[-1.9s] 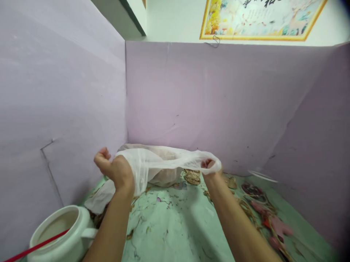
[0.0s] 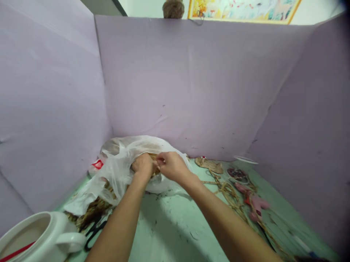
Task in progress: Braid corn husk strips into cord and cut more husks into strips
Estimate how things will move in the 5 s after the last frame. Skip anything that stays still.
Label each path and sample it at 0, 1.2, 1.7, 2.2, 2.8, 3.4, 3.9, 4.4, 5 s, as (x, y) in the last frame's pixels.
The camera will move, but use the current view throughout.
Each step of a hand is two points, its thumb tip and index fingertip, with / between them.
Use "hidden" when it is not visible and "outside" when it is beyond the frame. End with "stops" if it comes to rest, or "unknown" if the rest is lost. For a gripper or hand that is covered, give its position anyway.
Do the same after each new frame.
bundle of dried corn husks: (154, 164) (163, 177) (160, 192) (158, 191) (165, 200) (165, 200) (165, 200) (165, 200) (146, 192)
small woven husk sandal with red trim: hidden hidden (163, 172) (163, 172) (174, 179) (209, 177) (202, 166) stops
left hand: (156, 162)/(147, 161) (155, 171)/(155, 177) (156, 184)/(152, 189) (149, 183)/(145, 189) (170, 176)/(171, 181) (205, 212)/(208, 191) (180, 196)/(175, 185) (168, 174)/(167, 174) (137, 171)/(140, 168)
right hand: (160, 163)/(157, 164) (169, 188)/(167, 168) (176, 193)/(170, 188) (172, 160)/(174, 156) (192, 191)/(182, 187) (211, 191)/(215, 183) (206, 174)/(204, 169) (212, 194)/(207, 195) (149, 188)/(153, 185)

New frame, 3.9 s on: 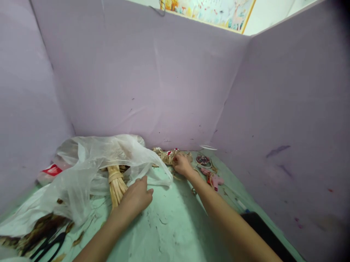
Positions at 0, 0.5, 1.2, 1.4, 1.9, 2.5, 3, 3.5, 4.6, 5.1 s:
white plastic bag: (104, 162) (105, 158) (106, 159) (106, 159) (106, 159) (113, 162) (111, 157) (113, 169) (103, 157) (108, 151)
bundle of dried corn husks: (116, 183) (116, 183) (108, 191) (108, 199) (65, 261) (132, 233) stops
left hand: (150, 189)/(147, 179) (134, 169)/(135, 170) (102, 172)/(108, 168) (110, 169)/(108, 177) (111, 201)/(112, 199) (86, 211)/(76, 218) (69, 134)/(54, 142) (132, 126)/(131, 132) unknown
right hand: (177, 165)/(176, 160) (181, 182)/(177, 183) (117, 186)/(123, 183) (115, 194)/(119, 188) (163, 166)/(167, 154) (163, 148)/(165, 150) (147, 123)/(156, 105) (119, 132)/(117, 141) (110, 133)/(105, 133) (146, 148)/(145, 148)

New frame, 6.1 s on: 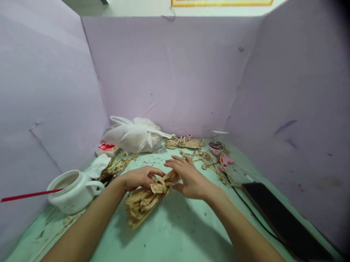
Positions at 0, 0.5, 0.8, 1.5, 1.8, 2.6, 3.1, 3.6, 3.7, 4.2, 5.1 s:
bundle of dried corn husks: (150, 195) (173, 173) (171, 184) (175, 198) (166, 200) (168, 199) (175, 201) (174, 198) (172, 198) (154, 191) (161, 186)
corn husk tie band: (159, 188) (172, 167) (171, 170) (174, 180) (173, 179) (175, 175) (178, 177) (177, 178) (178, 178) (176, 180) (178, 185)
left hand: (158, 187)/(168, 179) (179, 173)/(177, 171) (177, 180)/(174, 177) (174, 180)/(168, 170) (170, 182)/(170, 177) (172, 179)/(174, 179) (170, 181)/(171, 183) (160, 171)/(156, 165) (165, 172)/(160, 164) (159, 180)/(154, 159) (166, 186)/(161, 164)

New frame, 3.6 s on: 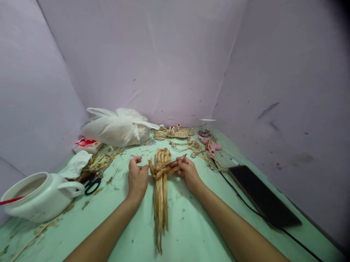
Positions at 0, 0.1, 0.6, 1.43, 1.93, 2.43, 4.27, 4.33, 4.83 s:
bundle of dried corn husks: (161, 191) (160, 191) (141, 186) (148, 180) (145, 180) (133, 191) (144, 184) stops
corn husk tie band: (164, 170) (166, 170) (164, 173) (166, 177) stops
tuft of dark corn silk: hidden hidden hidden (160, 159) (166, 121) (129, 151) outside hidden hidden
left hand: (146, 165)/(142, 159) (152, 165)/(145, 157) (146, 174)/(140, 153) (153, 179)/(148, 157) (150, 186)/(147, 160) (148, 150)/(143, 129) (126, 145)/(125, 130) (140, 131)/(138, 122) (128, 142)/(128, 137)
right hand: (176, 159)/(178, 162) (177, 157)/(177, 161) (180, 160)/(180, 155) (164, 160)/(166, 162) (173, 114)/(177, 118) (136, 145)/(139, 144) (162, 156)/(161, 158) (162, 156)/(161, 159) (161, 163)/(161, 166)

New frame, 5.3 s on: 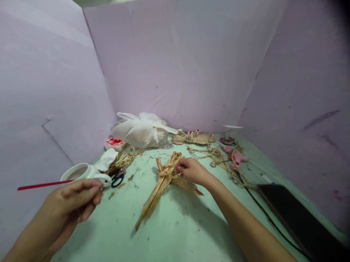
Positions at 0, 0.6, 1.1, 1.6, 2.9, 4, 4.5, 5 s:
bundle of dried corn husks: (160, 186) (163, 176) (166, 176) (152, 174) (142, 172) stops
single long corn husk strip: hidden hidden hidden hidden hidden (160, 155) (186, 193) (201, 188)
corn husk tie band: (183, 183) (171, 169) (160, 162) (155, 156) (150, 148) hidden (139, 151) (139, 151)
left hand: (96, 184)/(99, 187) (165, 178)/(164, 166) (157, 162)/(157, 168) unknown
right hand: (178, 170)/(177, 174) (168, 176)/(167, 168) (167, 170)/(164, 163) (164, 167)/(163, 161) (193, 144)/(193, 140) (166, 166)/(169, 178) (173, 156)/(170, 162) (180, 147)/(180, 156)

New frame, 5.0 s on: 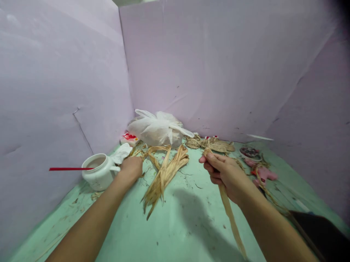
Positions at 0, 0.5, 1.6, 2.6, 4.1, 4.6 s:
black-handled scissors: (132, 168) (133, 164) (188, 182) (192, 188) (190, 191) (169, 157)
single long corn husk strip: (226, 202) (231, 201) (211, 208) (221, 219) (221, 229) (220, 222)
left hand: (140, 169)/(142, 168) (139, 159)/(138, 159) (188, 180)/(185, 175) (189, 192)/(191, 188) (184, 202)/(187, 206) (163, 163)/(165, 158)
right hand: (204, 152)/(201, 161) (206, 152)/(201, 162) (197, 166)/(194, 168) (209, 173)/(203, 176) (197, 184)/(201, 197) (199, 181)/(211, 191)

